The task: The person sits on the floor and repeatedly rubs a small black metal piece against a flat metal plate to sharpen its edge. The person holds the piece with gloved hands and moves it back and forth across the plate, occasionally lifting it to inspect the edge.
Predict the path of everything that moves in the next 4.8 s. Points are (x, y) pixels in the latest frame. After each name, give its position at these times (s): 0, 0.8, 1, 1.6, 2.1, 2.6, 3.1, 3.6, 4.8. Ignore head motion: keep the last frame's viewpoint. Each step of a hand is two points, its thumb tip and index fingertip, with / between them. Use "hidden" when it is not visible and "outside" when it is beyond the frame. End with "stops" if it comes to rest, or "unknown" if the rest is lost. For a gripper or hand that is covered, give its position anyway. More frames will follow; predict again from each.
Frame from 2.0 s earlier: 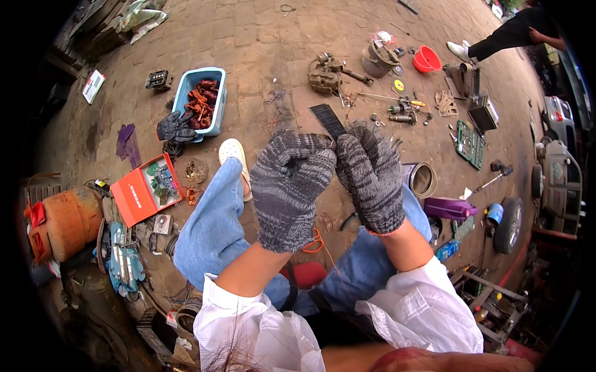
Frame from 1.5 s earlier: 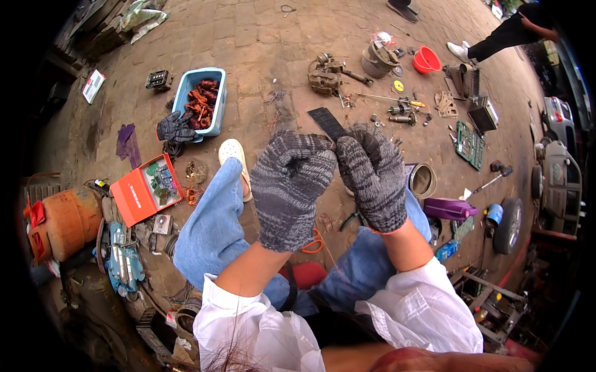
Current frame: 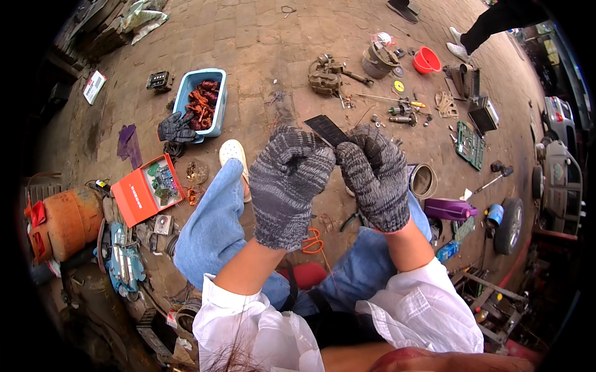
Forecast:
black metal blade: (330, 131) (357, 132) (364, 136) (345, 126) (400, 121) (402, 123) (418, 104) (409, 96) (467, 100)
thin copper wire: (333, 148) (338, 138) (341, 137) (338, 139) (348, 137) (351, 146) (361, 142) (352, 143) (378, 143)
left hand: (324, 157)/(318, 148) (329, 158)/(326, 145) (327, 158)/(327, 147) (324, 155)/(328, 144) (324, 157)/(334, 148) (339, 162)/(337, 147) (331, 152)/(341, 140) (328, 156)/(336, 150) (342, 158)/(344, 146)
right hand: (340, 151)/(339, 148) (342, 151)/(350, 138) (346, 149)/(354, 135) (353, 141)/(353, 131) (362, 136)/(361, 117) (365, 135)/(362, 125) (373, 140)/(378, 119) (371, 126)/(367, 118) (449, 103)/(438, 96)

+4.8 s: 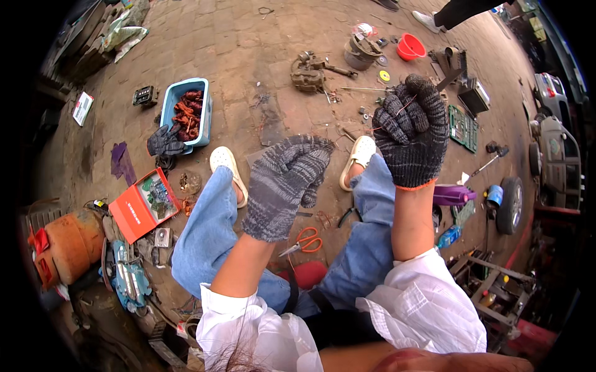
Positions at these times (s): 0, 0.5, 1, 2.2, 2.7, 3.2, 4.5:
black metal blade: (445, 82) (388, 88) (385, 100) (360, 94) (332, 100) (272, 117) (308, 114)
thin copper wire: (354, 138) (291, 121) (312, 135) (287, 136) (287, 131) (287, 125) (309, 146)
left hand: (319, 157)/(322, 145) (276, 146)/(272, 135) (306, 157)/(300, 139) (277, 148)/(276, 132) (264, 152)/(263, 131) (263, 155)/(265, 132) (300, 162)/(295, 144)
right hand: (427, 88)/(413, 82) (414, 147)/(345, 80) (333, 123)/(338, 113) (382, 113)/(381, 104) (266, 316)/(247, 299) (298, 155)/(290, 142) (322, 143)/(316, 135)

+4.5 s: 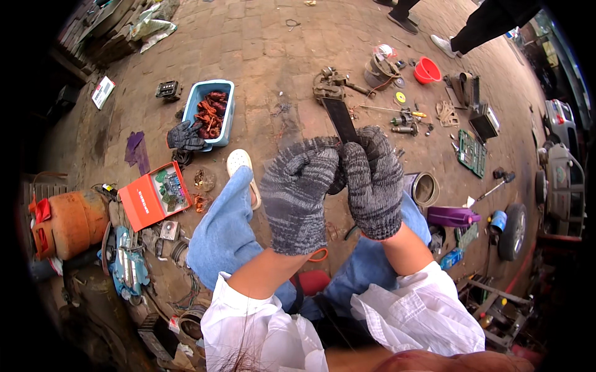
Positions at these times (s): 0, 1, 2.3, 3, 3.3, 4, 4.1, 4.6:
black metal blade: (341, 121) (342, 130) (353, 128) (341, 132) (341, 132) (368, 151) (350, 163) (356, 155)
thin copper wire: (340, 149) (339, 153) (344, 150) (338, 153) (340, 153) (364, 136) (349, 136) (310, 155)
left hand: (331, 161)/(327, 146) (327, 165)/(324, 156) (331, 161)/(328, 150) (328, 163)/(326, 153) (329, 162)/(327, 155) (334, 154)/(347, 135) (333, 156)/(348, 139) (307, 134)/(319, 129)
right hand: (351, 147)/(345, 140) (349, 155)/(343, 146) (350, 155)/(344, 147) (341, 158)/(342, 145) (344, 158)/(342, 149) (361, 163)/(367, 151) (353, 177)/(353, 160) (326, 225)/(332, 211)

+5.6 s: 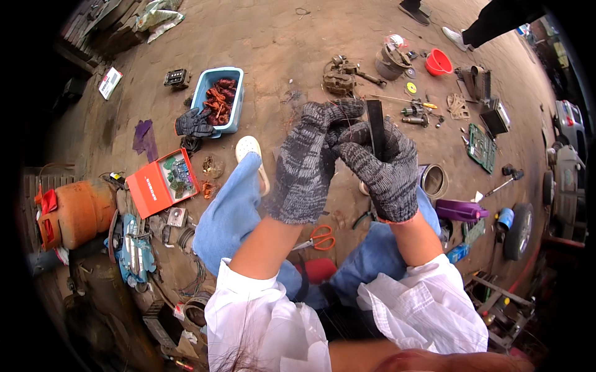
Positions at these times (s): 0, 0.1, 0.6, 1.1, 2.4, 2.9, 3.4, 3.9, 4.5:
black metal blade: (376, 126) (385, 114) (410, 107) (341, 130) (348, 129) (353, 121) (356, 128) (410, 100) (436, 97)
thin copper wire: (345, 124) (352, 119) (363, 133) (352, 142) (352, 143) (355, 134) (363, 138) (373, 125) (382, 136)
left hand: (335, 124)/(347, 110) (339, 125)/(351, 108) (344, 137)/(348, 122) (339, 141)/(341, 121) (349, 154)/(339, 136) (347, 150)/(346, 136) (348, 146)/(347, 135) (348, 140)/(356, 130) (362, 156)/(366, 148)
right hand: (344, 151)/(348, 137) (354, 138)/(358, 128) (383, 123)/(384, 108) (355, 137)/(363, 130) (352, 141)/(364, 135) (356, 133)/(371, 131) (366, 134)/(378, 125) (426, 101)/(413, 102) (393, 115)/(388, 111)

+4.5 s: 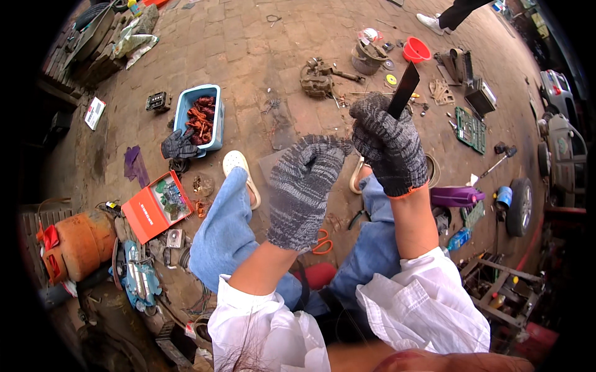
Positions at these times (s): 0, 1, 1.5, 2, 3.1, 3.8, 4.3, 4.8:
black metal blade: (404, 90) (407, 96) (326, 145) (326, 145) (393, 98) (324, 144) (371, 110) (377, 98)
thin copper wire: (352, 139) (354, 141) (338, 154) (340, 152) (364, 132) (336, 151) (353, 140) (355, 142)
left hand: (335, 162)/(338, 153) (337, 157)/(336, 139) (332, 168)/(338, 145) (327, 157)/(331, 137) (338, 166)/(337, 148) (320, 158)/(324, 138) (330, 160)/(333, 144) (335, 162)/(338, 147)
right hand: (359, 116)/(356, 112) (367, 113)/(362, 110) (339, 149)/(347, 140) (341, 146)/(350, 140) (413, 93)/(409, 92) (339, 147)/(351, 138) (362, 123)/(364, 115) (361, 132)/(357, 114)

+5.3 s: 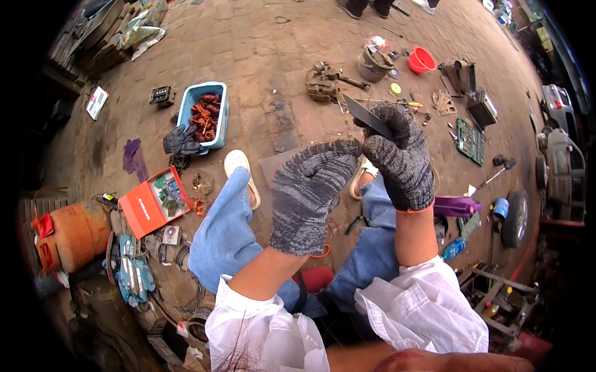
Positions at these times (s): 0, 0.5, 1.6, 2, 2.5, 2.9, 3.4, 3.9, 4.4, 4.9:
black metal blade: (368, 117) (326, 153) (323, 147) (316, 148) (320, 144) (320, 144) (374, 92) (327, 153) (330, 150) (368, 104)
thin copper wire: (363, 139) (344, 158) (343, 154) (337, 123) (340, 121) (339, 123) (341, 124) (342, 125) (349, 122) (372, 144)
left hand: (339, 172)/(348, 158) (328, 164)/(329, 147) (326, 178)/(330, 154) (330, 161)/(326, 146) (328, 157)/(329, 142) (325, 169)/(331, 144) (344, 175)/(352, 151) (330, 166)/(334, 149) (330, 161)/(334, 146) (346, 184)/(350, 167)
right hand: (365, 132)/(365, 121) (349, 154)/(352, 147) (350, 141)/(353, 137) (340, 145)/(341, 138) (347, 141)/(348, 139) (348, 141)/(351, 137) (388, 109)/(381, 108) (351, 148)/(355, 139) (356, 145)/(359, 139) (390, 116)/(384, 114)

